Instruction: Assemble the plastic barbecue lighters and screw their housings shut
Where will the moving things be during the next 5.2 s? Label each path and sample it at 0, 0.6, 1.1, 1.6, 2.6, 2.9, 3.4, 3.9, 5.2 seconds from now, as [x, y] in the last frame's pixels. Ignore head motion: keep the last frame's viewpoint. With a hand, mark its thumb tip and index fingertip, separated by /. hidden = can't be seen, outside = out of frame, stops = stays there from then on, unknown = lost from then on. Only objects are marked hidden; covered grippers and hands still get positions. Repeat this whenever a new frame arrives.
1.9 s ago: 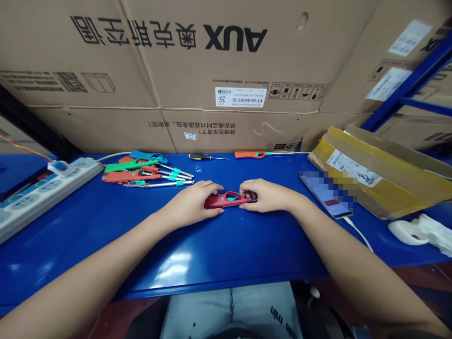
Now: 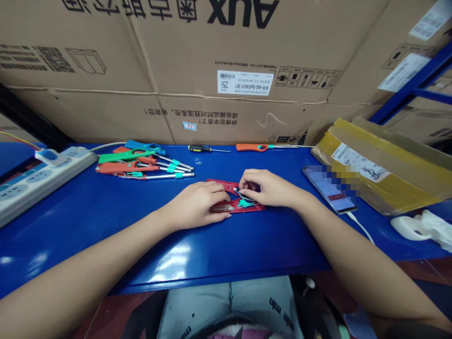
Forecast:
clear lighter fuel tank: [222, 208] [222, 214] [223, 214] [221, 209] [224, 206] [222, 206] [228, 190] stops
green lighter trigger: [244, 203] [245, 210] [245, 210] [240, 199] hidden hidden hidden [243, 190] [243, 190]
small black piezo igniter: hidden [243, 185] [244, 175] stops
left hand: [228, 215]/[228, 204] [224, 219]/[228, 211] [226, 219]/[228, 210] [224, 215]/[226, 205] [231, 211]/[228, 203] [229, 210]/[224, 204] [225, 198]/[222, 185] [224, 195]/[221, 180] [229, 213]/[227, 200]
right hand: [243, 191]/[243, 192] [257, 197]/[251, 195] [251, 193]/[248, 191] [247, 202]/[251, 202] [233, 213]/[235, 204] [232, 211]/[234, 208] [237, 189]/[239, 192] [250, 185]/[251, 183] [259, 185]/[257, 180]

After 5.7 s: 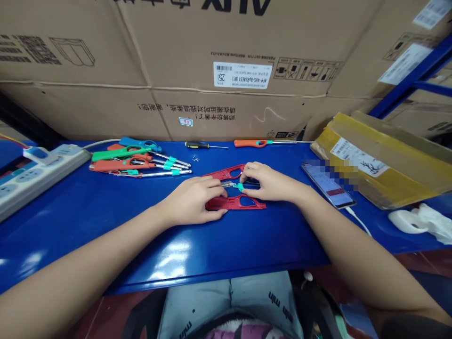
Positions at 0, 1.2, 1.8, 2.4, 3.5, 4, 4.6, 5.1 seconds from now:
green lighter trigger: [240, 187] [231, 189] [235, 200] [236, 205] [234, 192] [231, 191] [232, 191] [238, 187]
small black piezo igniter: hidden hidden [247, 175] [244, 175] [229, 185] [226, 184] [224, 183] [230, 183]
left hand: [224, 210]/[225, 201] [227, 194]/[224, 191] [231, 205]/[228, 201] [232, 209]/[229, 205] [231, 196]/[226, 184] [231, 194]/[228, 184] [231, 190]/[227, 182] [226, 184]/[225, 185]
right hand: [243, 191]/[241, 186] [234, 198]/[228, 189] [247, 177]/[247, 177] [243, 178]/[241, 176] [233, 188]/[234, 185] [232, 191]/[232, 188] [232, 192]/[232, 188] [237, 189]/[236, 185]

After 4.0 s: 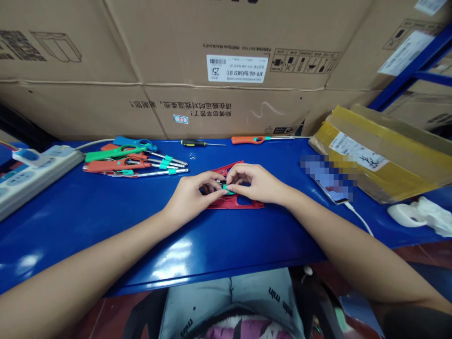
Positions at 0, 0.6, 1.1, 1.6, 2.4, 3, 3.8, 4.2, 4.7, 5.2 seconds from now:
green lighter trigger: [228, 189] [229, 189] [235, 185] [234, 187] [232, 186] [232, 187] [232, 185] [234, 186] [237, 195] [242, 202]
metal lighter nozzle tube with wires: hidden hidden hidden hidden [249, 195] [253, 197] [255, 195] [256, 194] [264, 199] [273, 203]
small black piezo igniter: [222, 183] [221, 182] [226, 182] [227, 183] [226, 182] [226, 180] [225, 180] [227, 180] [230, 186] [232, 197]
left hand: [228, 193]/[225, 182] [228, 189]/[224, 180] [222, 182]/[222, 183] [223, 183]/[224, 183] [222, 182]/[224, 183] [222, 182]/[224, 182] [220, 181]/[225, 180] [221, 184]/[226, 182] [226, 190]/[230, 187] [228, 200]/[231, 197]
right hand: [229, 189]/[229, 186] [229, 190]/[229, 186] [235, 187]/[233, 183] [233, 189]/[232, 186] [229, 188]/[229, 185] [229, 187]/[231, 183] [231, 185]/[230, 181] [233, 185]/[231, 182] [235, 194]/[234, 190] [238, 202]/[238, 198]

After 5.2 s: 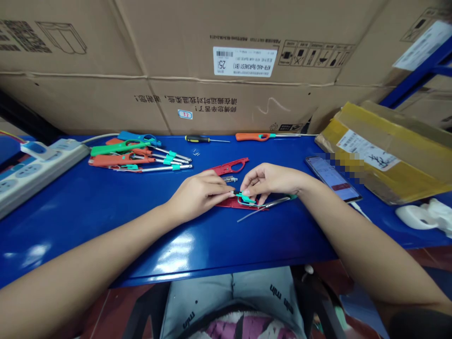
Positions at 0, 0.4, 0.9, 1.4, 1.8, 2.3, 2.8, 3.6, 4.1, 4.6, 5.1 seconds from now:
red lighter housing half: [237, 203] [237, 202] [235, 199] [235, 199] [234, 198] [234, 197] [234, 196] [234, 196] [232, 190] stops
green lighter trigger: [246, 199] [247, 200] [248, 196] [248, 196] [246, 193] [246, 192] [244, 191] [242, 191] [240, 189] stops
metal lighter nozzle tube with wires: [279, 201] [280, 199] [280, 197] [278, 196] [264, 197] hidden hidden hidden hidden hidden hidden
left hand: [232, 196]/[235, 193] [233, 199]/[237, 196] [233, 206]/[237, 193] [234, 204]/[240, 193] [233, 202]/[238, 193] [232, 202]/[237, 193] [232, 201]/[236, 193] [231, 202]/[236, 194] [229, 198]/[237, 185] [231, 191]/[235, 186] [229, 189]/[232, 187]
right hand: [242, 199]/[242, 195] [244, 201]/[243, 197] [244, 195]/[244, 192] [241, 197]/[245, 190] [242, 192]/[243, 189] [241, 190]/[241, 188] [242, 182]/[247, 184] [252, 190]/[250, 196] [243, 194]/[244, 188] stops

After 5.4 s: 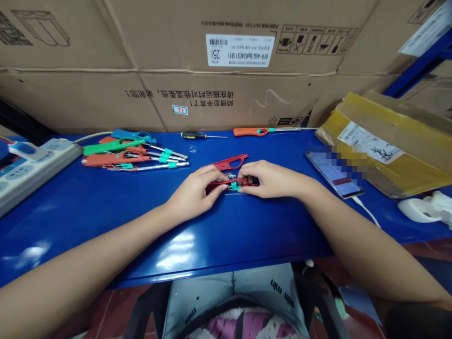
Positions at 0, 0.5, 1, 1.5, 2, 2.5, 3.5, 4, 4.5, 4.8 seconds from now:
left hand: [227, 185]/[229, 184] [223, 181]/[230, 176] [228, 190]/[228, 187] [229, 192]/[230, 191] [229, 191]/[230, 192] [231, 195]/[230, 191] [231, 198]/[230, 192] [230, 194]/[231, 192] stops
right hand: [243, 189]/[245, 189] [245, 186]/[245, 181] [251, 184]/[250, 188] [252, 184]/[251, 188] [250, 188]/[251, 192] [250, 186]/[251, 190] [250, 180]/[252, 182] [261, 187]/[261, 188] stops

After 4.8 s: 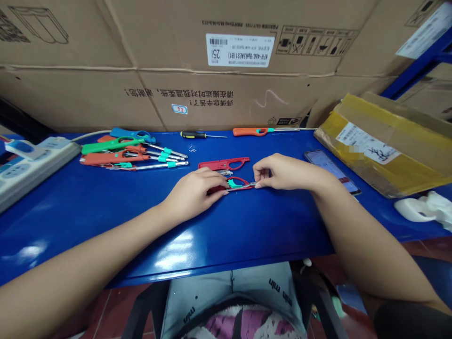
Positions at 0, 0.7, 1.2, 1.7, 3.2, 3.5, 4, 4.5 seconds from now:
metal lighter nozzle tube with wires: [256, 184] [256, 184] [258, 185] [256, 186] [257, 177] [256, 178] [255, 179] [251, 174]
left hand: [228, 192]/[229, 190] [228, 192]/[229, 190] [228, 192]/[230, 190] [228, 191]/[230, 190] [227, 186]/[228, 185] [226, 187]/[227, 185] [227, 187]/[227, 185] [225, 185]/[225, 179]
right hand: [257, 186]/[260, 186] [257, 186]/[261, 188] [264, 183]/[261, 190] [259, 187]/[261, 189] [257, 179]/[259, 180] [257, 178]/[261, 183] [260, 178]/[258, 183] [255, 175]/[252, 179]

